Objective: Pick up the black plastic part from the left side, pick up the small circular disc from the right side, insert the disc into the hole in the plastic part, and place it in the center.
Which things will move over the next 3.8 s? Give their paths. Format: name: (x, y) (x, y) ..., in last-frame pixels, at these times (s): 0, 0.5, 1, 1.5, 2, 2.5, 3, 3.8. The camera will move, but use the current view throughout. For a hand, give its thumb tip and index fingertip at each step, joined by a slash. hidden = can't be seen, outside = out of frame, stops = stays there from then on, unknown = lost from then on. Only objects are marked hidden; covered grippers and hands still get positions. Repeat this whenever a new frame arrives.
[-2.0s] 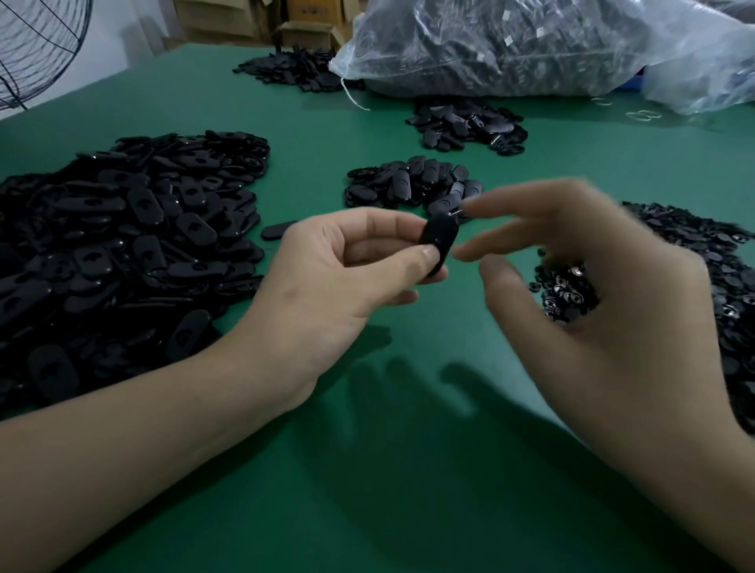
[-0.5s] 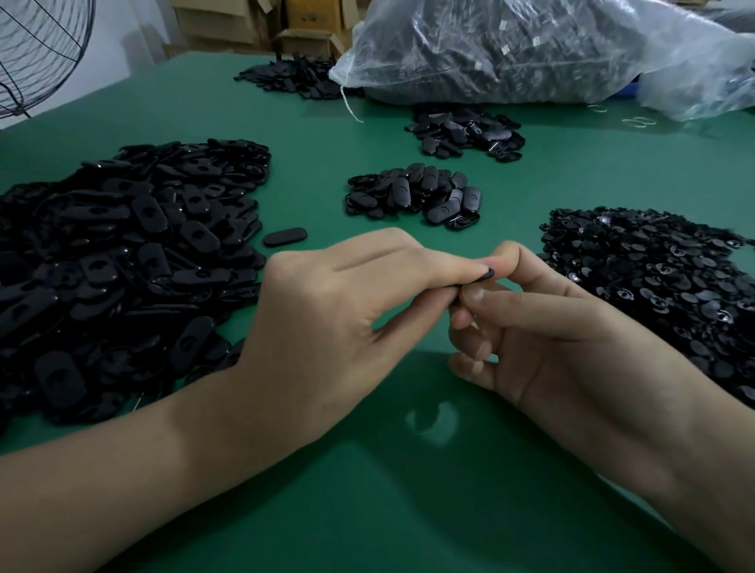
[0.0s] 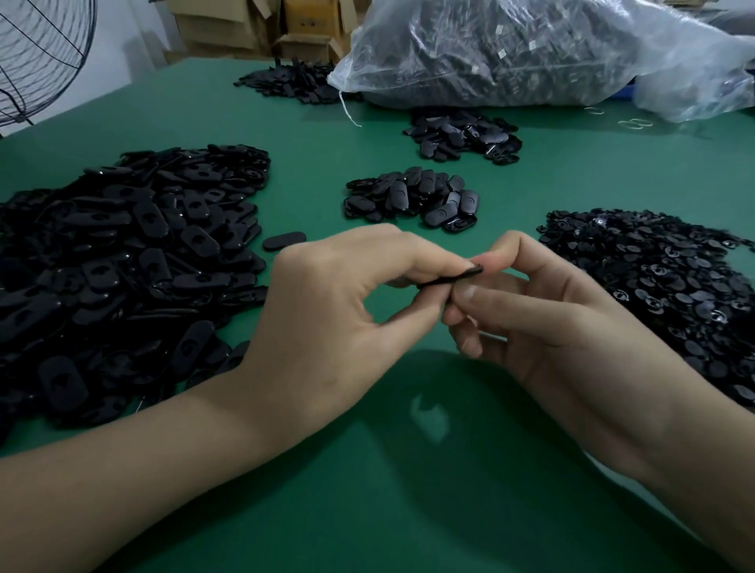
black oval plastic part: (451, 278) (446, 282) (424, 194) hidden hidden hidden hidden hidden
small black disc: hidden hidden hidden hidden hidden hidden (520, 293) (440, 269)
left hand: (435, 276)/(456, 263) (441, 296)/(454, 255) (445, 218)/(431, 181) (430, 156)/(406, 148) (256, 203)/(260, 203) (268, 215)/(250, 207) (249, 225)/(260, 215) (285, 161)/(302, 151)
right hand: (459, 302)/(480, 288) (463, 277)/(459, 298) (481, 261)/(472, 251) (494, 256)/(493, 241) (518, 258)/(510, 246) (524, 281)/(530, 280) (518, 288)/(524, 289) (443, 278)/(456, 272)

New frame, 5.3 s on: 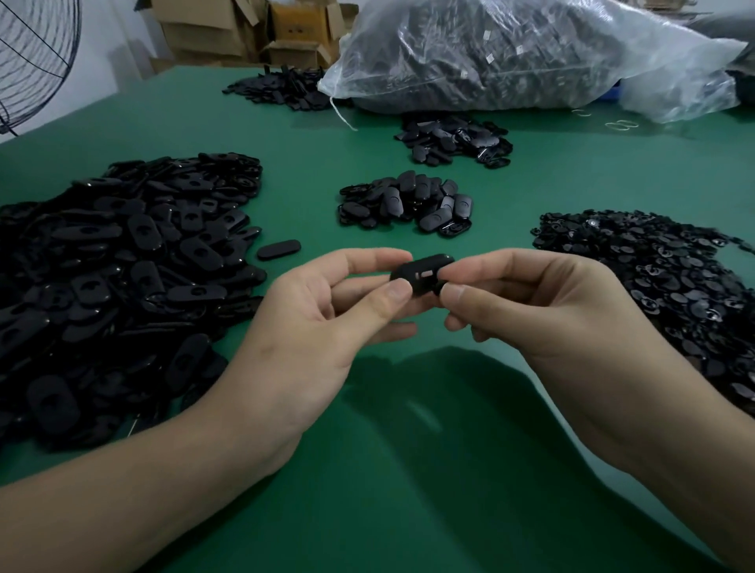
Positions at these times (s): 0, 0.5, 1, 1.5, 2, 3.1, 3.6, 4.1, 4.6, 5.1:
black oval plastic part: (421, 273) (430, 279) (430, 286) (429, 281) (426, 284) (425, 289) (445, 303) (428, 290) (432, 301) (401, 180)
left hand: (402, 287)/(411, 261) (416, 304)/(427, 285) (421, 312)/(432, 288) (416, 304)/(430, 286) (417, 300)/(423, 265) (417, 306)/(431, 280) unknown
right hand: (457, 302)/(439, 284) (441, 297)/(449, 291) (441, 300)/(444, 299) (441, 287)/(436, 290) (452, 305)/(410, 296) (436, 324)/(429, 296) (435, 333)/(445, 303) (439, 320)/(446, 302) (447, 283)/(444, 311) (476, 275)/(475, 270)

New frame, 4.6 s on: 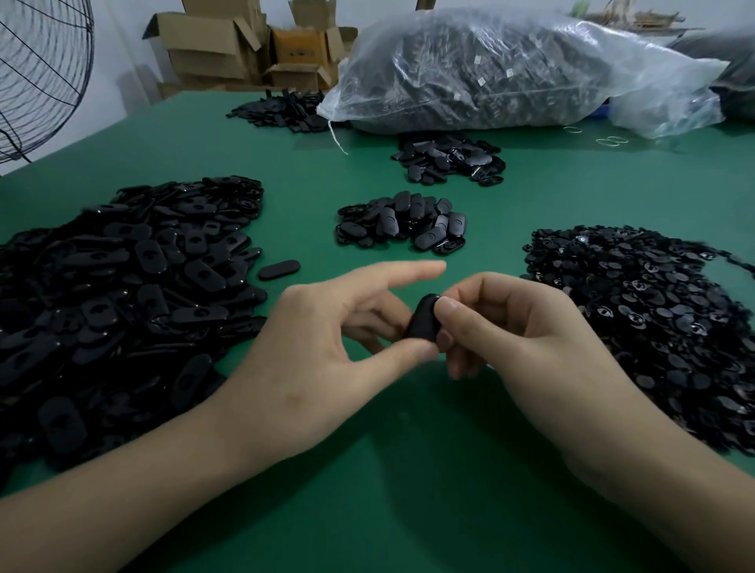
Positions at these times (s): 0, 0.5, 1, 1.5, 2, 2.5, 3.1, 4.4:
black oval plastic part: (423, 320) (395, 203) stops
black oval plastic part: hidden hidden hidden hidden hidden (262, 249) (424, 282) (427, 301)
small black disc: hidden hidden hidden hidden hidden hidden (499, 312) (465, 277)
left hand: (429, 349)/(447, 276) (412, 217)/(405, 184) (358, 187)/(363, 182) (252, 239)/(253, 229) (257, 258)/(256, 251) (266, 264)/(267, 251) (437, 279)/(436, 276) (433, 327)/(426, 276)
right hand: (438, 303)/(435, 330) (467, 294)/(465, 289) (512, 296)/(520, 292) (512, 297)/(526, 293) (517, 294)/(516, 285) (502, 297)/(500, 295) (507, 311)/(499, 306) (475, 293)/(470, 288)

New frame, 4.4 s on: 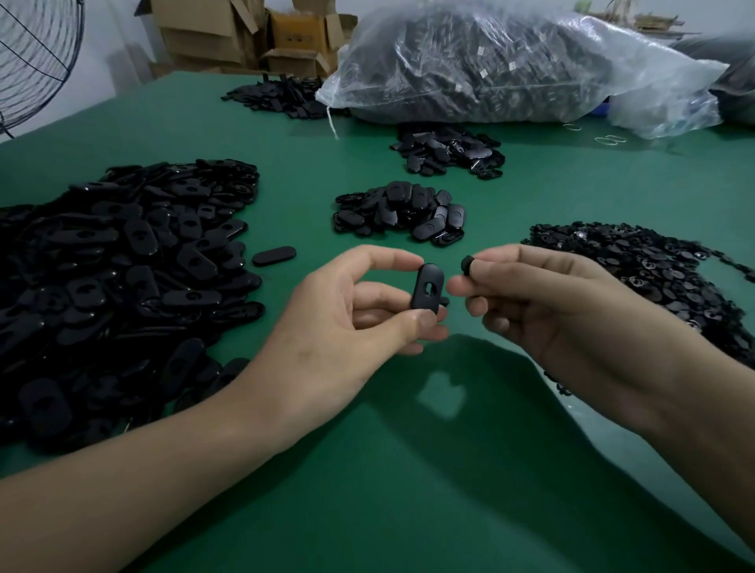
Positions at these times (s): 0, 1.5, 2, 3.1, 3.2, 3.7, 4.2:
black oval plastic part: (427, 289) (434, 280) (429, 281) (436, 282) (438, 281) (438, 271) (438, 280)
small black disc: (468, 265) (442, 280) (437, 282) hidden hidden hidden hidden
left hand: (432, 316)/(426, 264) (433, 288)/(443, 289) (426, 290)/(437, 288) (423, 297)/(434, 279) (421, 293)/(431, 277) (422, 280)/(433, 266) (420, 269)/(427, 262)
right hand: (478, 281)/(472, 276) (450, 294)/(460, 307) (448, 291)/(441, 289) (445, 309)/(459, 293) (438, 317)/(462, 295) (453, 300)/(466, 288) (446, 314)/(470, 296)

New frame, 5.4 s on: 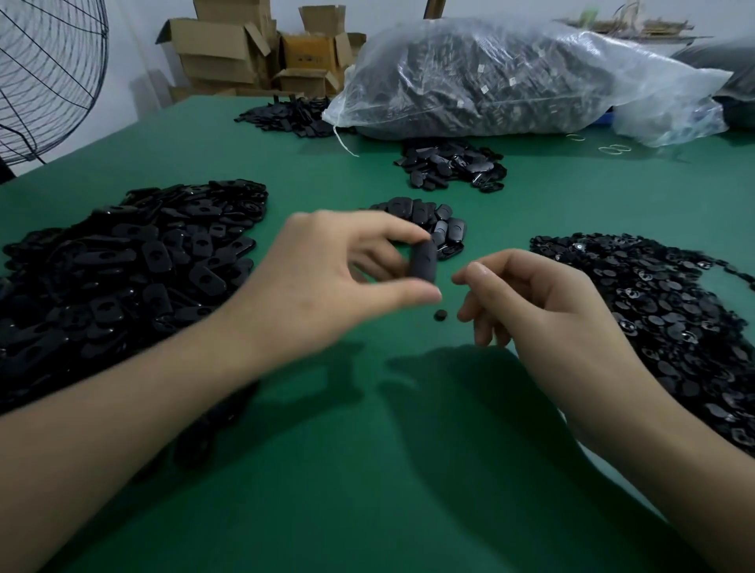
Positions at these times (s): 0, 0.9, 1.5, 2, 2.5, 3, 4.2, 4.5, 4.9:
black oval plastic part: (422, 263) (398, 207) stops
black oval plastic part: hidden hidden hidden (228, 233) (417, 280) (414, 290) (429, 300) (427, 301) (409, 287)
small black disc: (440, 315) (440, 315) (433, 339) (429, 322) (452, 288) (434, 294) (412, 310) (410, 308) hidden
left hand: (441, 296)/(433, 238) (356, 213)/(357, 215) (207, 257)/(220, 229) (227, 240)/(241, 228) (413, 291)/(423, 275) (407, 306)/(414, 279) (423, 325)/(431, 305) (419, 322)/(427, 305) (403, 297)/(417, 288)
right hand: (466, 270)/(457, 293) (449, 327)/(451, 319) (442, 339)/(449, 339) (435, 328)/(440, 319) (469, 296)/(457, 283) (467, 290)/(459, 288) (438, 310)/(445, 312) (439, 304)/(445, 310) (432, 314)/(427, 308)

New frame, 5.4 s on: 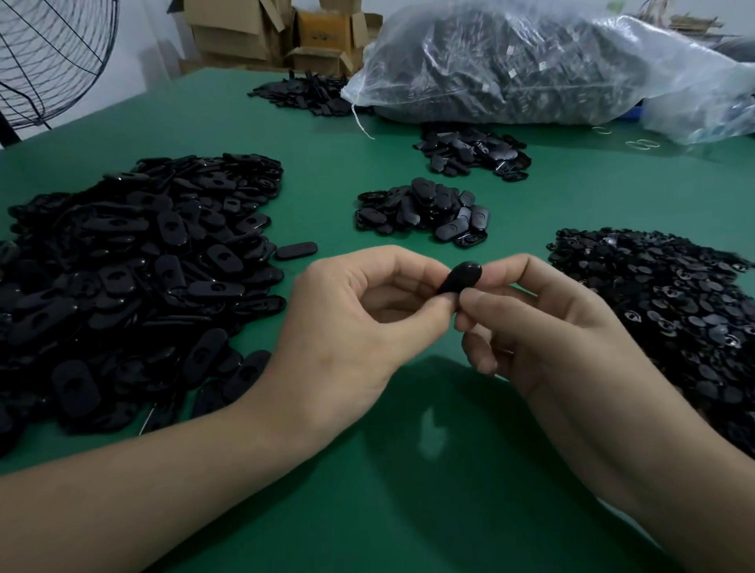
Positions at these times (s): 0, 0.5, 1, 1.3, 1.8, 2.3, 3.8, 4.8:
left hand: (452, 306)/(458, 288) (453, 303)/(462, 285) (448, 305)/(461, 284) (444, 294)/(455, 280) (443, 294)/(452, 285) (471, 330)/(488, 242) (261, 218)/(257, 212) (281, 230)/(272, 212)
right hand: (468, 305)/(464, 297) (466, 312)/(477, 297) (450, 326)/(471, 305) (475, 323)/(487, 302) (469, 311)/(492, 303) (484, 274)/(483, 303) (505, 268)/(500, 259) (544, 287)/(544, 281)

